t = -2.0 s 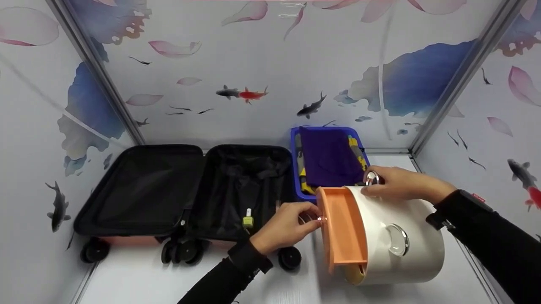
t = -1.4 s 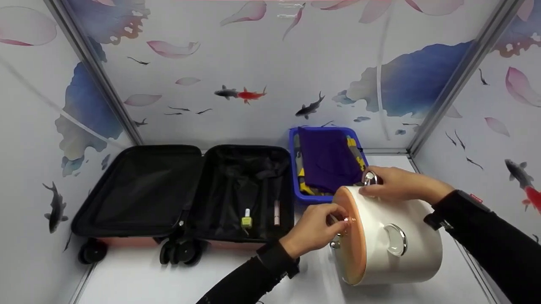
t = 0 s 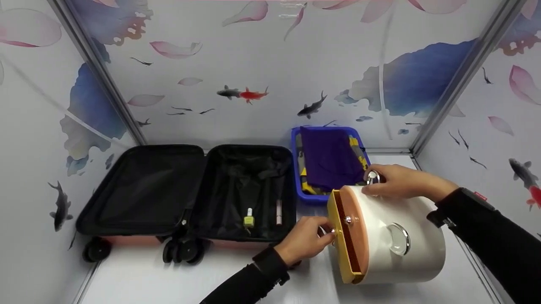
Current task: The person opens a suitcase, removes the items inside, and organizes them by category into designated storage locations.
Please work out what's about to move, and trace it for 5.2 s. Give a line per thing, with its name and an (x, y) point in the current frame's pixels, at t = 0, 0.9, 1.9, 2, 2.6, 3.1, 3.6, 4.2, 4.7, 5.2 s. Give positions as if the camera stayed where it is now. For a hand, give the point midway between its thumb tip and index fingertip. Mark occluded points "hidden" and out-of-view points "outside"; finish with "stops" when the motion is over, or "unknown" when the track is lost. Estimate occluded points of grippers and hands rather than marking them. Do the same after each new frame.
yellow drawer: (343, 237) (329, 234) (335, 235) stops
pink lip gloss tube: (279, 212) (279, 212) (279, 212) (279, 212) (279, 215) (282, 201) (309, 179) (334, 217) (340, 230) (339, 232)
left hand: (339, 234) (314, 228) (270, 204) (268, 204) (285, 212) (282, 207) (311, 189) (328, 218) (339, 230) (338, 226)

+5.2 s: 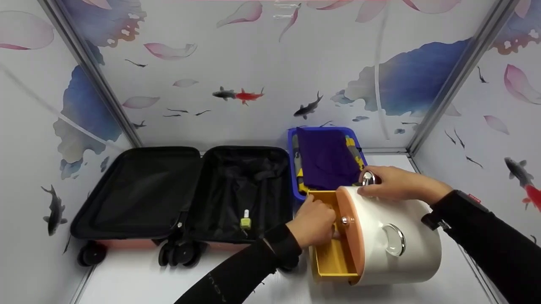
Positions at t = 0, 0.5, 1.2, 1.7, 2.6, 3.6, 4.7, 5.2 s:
yellow drawer: (333, 249) (329, 236) (335, 237) (342, 240) stops
pale green drawer: hidden hidden hidden hidden (336, 254) (335, 254) (323, 246) (324, 249)
left hand: (335, 227) (313, 221) (326, 230) (343, 233) (336, 247) (336, 246) (303, 249) (283, 208)

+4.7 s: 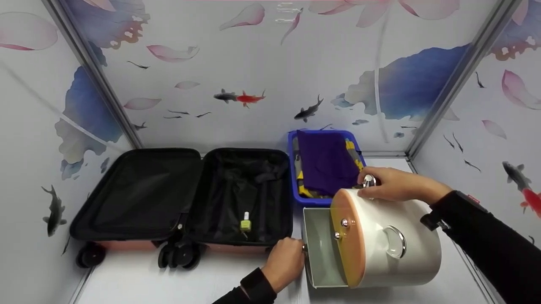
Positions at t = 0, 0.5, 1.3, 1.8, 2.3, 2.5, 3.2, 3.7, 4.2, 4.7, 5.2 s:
yellow-green nail polish bottle: (245, 223) (245, 223) (245, 224) (245, 222) (291, 196) (316, 213) hidden hidden (325, 247) stops
left hand: (304, 251) (283, 210) (255, 218) (258, 215) (299, 197) (322, 213) (325, 247) (325, 249) (305, 248) (305, 250) (316, 250)

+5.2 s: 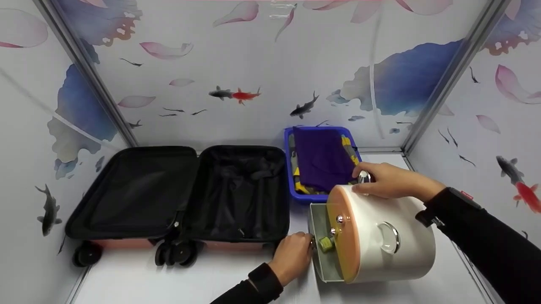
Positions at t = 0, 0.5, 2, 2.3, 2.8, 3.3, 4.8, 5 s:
white cosmetic organizer box: (383, 234) (382, 235) (384, 233) (388, 234) (404, 235) (412, 230) (407, 173) (406, 167)
orange drawer: (347, 226) (347, 226) (350, 226) (354, 227) (378, 226) (405, 223) (417, 188) (411, 179)
yellow drawer: (338, 236) (338, 236) (340, 235) (343, 236) (365, 238) (390, 237) (404, 198) (397, 186)
pale green drawer: (325, 244) (332, 253) (333, 250) (337, 251) (356, 249) (379, 248) (404, 208) (401, 200)
left hand: (313, 246) (329, 244) (258, 243) stops
right hand: (356, 186) (357, 186) (369, 183) (374, 185) (391, 183) (399, 179) (399, 151) (397, 146)

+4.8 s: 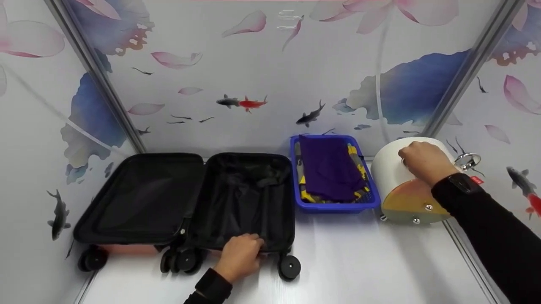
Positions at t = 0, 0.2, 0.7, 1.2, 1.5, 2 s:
white cosmetic organizer box: (415, 183) (414, 177) (411, 167) stops
orange drawer: (425, 198) (419, 189) (448, 167) (444, 165) (434, 167) (434, 167)
yellow drawer: (413, 209) (406, 196) (396, 185) (390, 183) (400, 184) (400, 184)
pale green drawer: (413, 219) (410, 211) (402, 200) (397, 197) (403, 198) (403, 198)
right hand: (407, 160) (404, 155) (398, 145) (396, 141) (392, 143) (365, 162)

